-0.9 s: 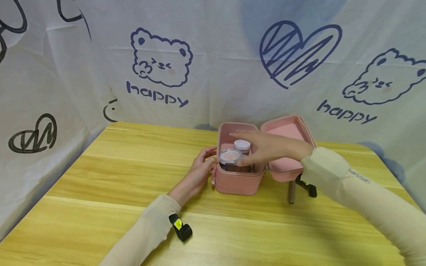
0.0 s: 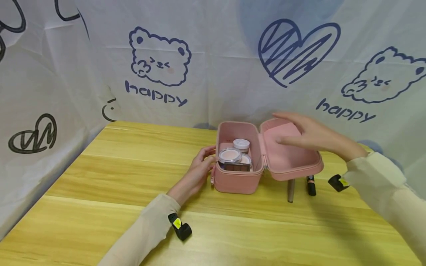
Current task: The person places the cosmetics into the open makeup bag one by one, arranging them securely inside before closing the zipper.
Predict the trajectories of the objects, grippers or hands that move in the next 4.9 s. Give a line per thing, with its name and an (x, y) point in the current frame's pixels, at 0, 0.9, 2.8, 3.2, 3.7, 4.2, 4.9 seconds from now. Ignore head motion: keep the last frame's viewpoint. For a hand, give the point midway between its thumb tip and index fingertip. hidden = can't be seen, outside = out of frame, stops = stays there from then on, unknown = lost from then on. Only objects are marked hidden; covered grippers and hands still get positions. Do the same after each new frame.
black lipstick tube: (311, 183) (311, 183) (311, 186) hidden hidden hidden (325, 154)
right hand: (270, 128) (303, 125) (298, 171) unknown

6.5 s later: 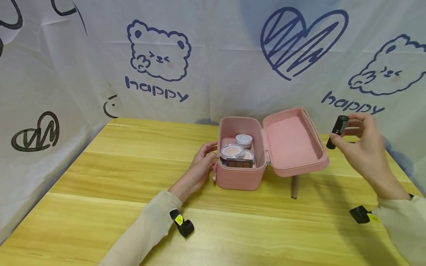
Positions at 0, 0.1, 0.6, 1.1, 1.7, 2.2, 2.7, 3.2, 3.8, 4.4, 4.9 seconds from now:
black lipstick tube: (337, 132) (337, 130) (329, 124) (307, 125) (285, 127) (271, 138) (263, 144) (257, 152) (246, 161) stops
right hand: (333, 128) (331, 126) (324, 120) (303, 121) (281, 123) (267, 132) (260, 139) (256, 137) (259, 130) (270, 132) (293, 126)

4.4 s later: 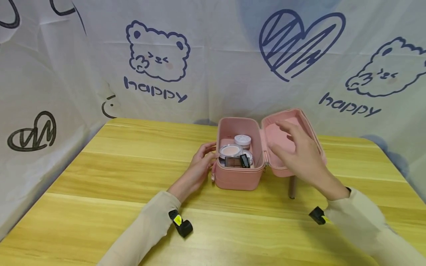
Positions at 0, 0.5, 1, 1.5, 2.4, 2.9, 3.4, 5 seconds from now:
right hand: (269, 133) (291, 127) (295, 133) (301, 140) (314, 155) (302, 160) (290, 163) (280, 174)

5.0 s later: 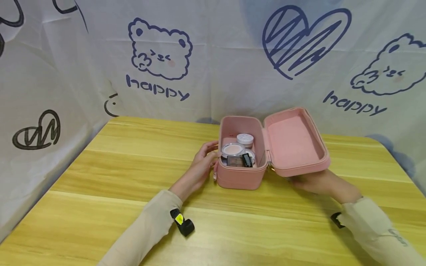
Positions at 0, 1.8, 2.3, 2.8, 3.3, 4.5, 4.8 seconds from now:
slim brown cosmetic tube with gold cap: (290, 180) (316, 178) (323, 181) (323, 181) (326, 180) (329, 159) (331, 155)
right hand: (283, 174) (304, 175) (311, 178) (311, 178) (313, 174) (323, 154) (324, 151)

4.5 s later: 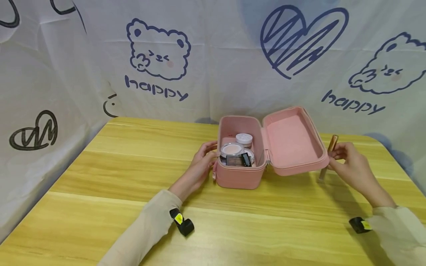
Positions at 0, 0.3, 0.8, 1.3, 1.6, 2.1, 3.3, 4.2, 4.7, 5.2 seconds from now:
slim brown cosmetic tube with gold cap: (328, 158) (329, 154) (330, 152) (334, 149) (335, 149) (339, 148) (338, 145) (328, 139) (314, 137) (296, 140)
right hand: (322, 153) (323, 150) (323, 148) (328, 147) (329, 146) (332, 144) (332, 141) (322, 134) (309, 135) (292, 136)

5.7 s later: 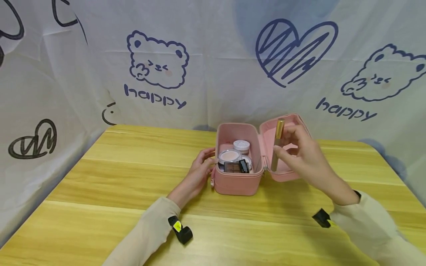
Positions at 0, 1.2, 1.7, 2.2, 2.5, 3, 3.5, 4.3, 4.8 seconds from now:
slim brown cosmetic tube with gold cap: (277, 146) (260, 149) (257, 154) (255, 155) (255, 154) (252, 157) (247, 156) (252, 160) (252, 160)
right hand: (273, 142) (257, 143) (253, 148) (252, 150) (253, 146) (249, 148) (251, 145) (252, 149) (275, 141)

